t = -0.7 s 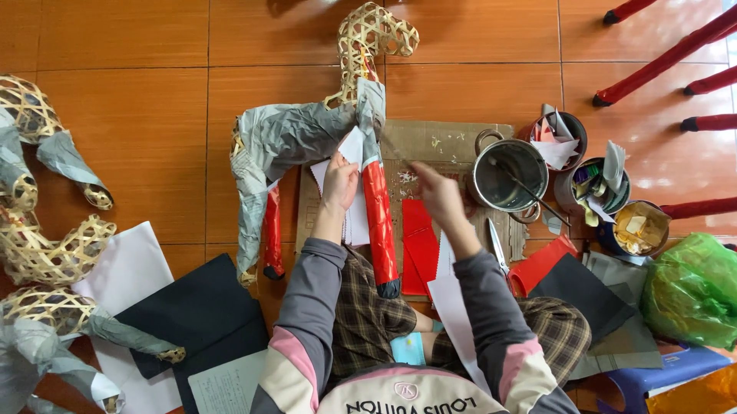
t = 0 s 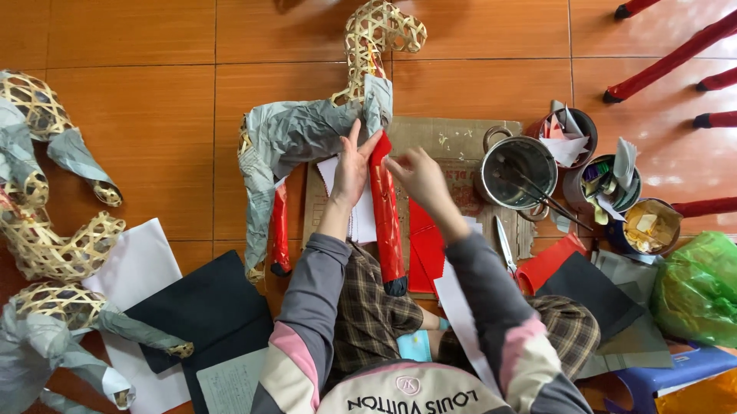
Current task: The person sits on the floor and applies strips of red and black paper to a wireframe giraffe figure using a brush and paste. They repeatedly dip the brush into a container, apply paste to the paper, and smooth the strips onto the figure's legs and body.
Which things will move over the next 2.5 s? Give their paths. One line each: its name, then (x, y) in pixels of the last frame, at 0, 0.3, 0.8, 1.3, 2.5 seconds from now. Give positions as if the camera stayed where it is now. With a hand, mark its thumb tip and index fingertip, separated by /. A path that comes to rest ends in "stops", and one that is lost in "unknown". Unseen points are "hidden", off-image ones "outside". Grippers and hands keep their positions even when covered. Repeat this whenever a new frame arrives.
paper-covered wicker giraffe figure with red legs: (329, 127) (329, 125) (330, 124) (330, 129) (354, 105)
left hand: (338, 137)/(355, 117) (335, 139)/(350, 119) (399, 189)/(386, 180) (399, 202)/(365, 187) (271, 222)/(276, 210)
right hand: (388, 162)/(402, 168) (379, 136)/(398, 138) (392, 142)/(391, 154) (395, 145)/(385, 147) (465, 220)/(452, 208)

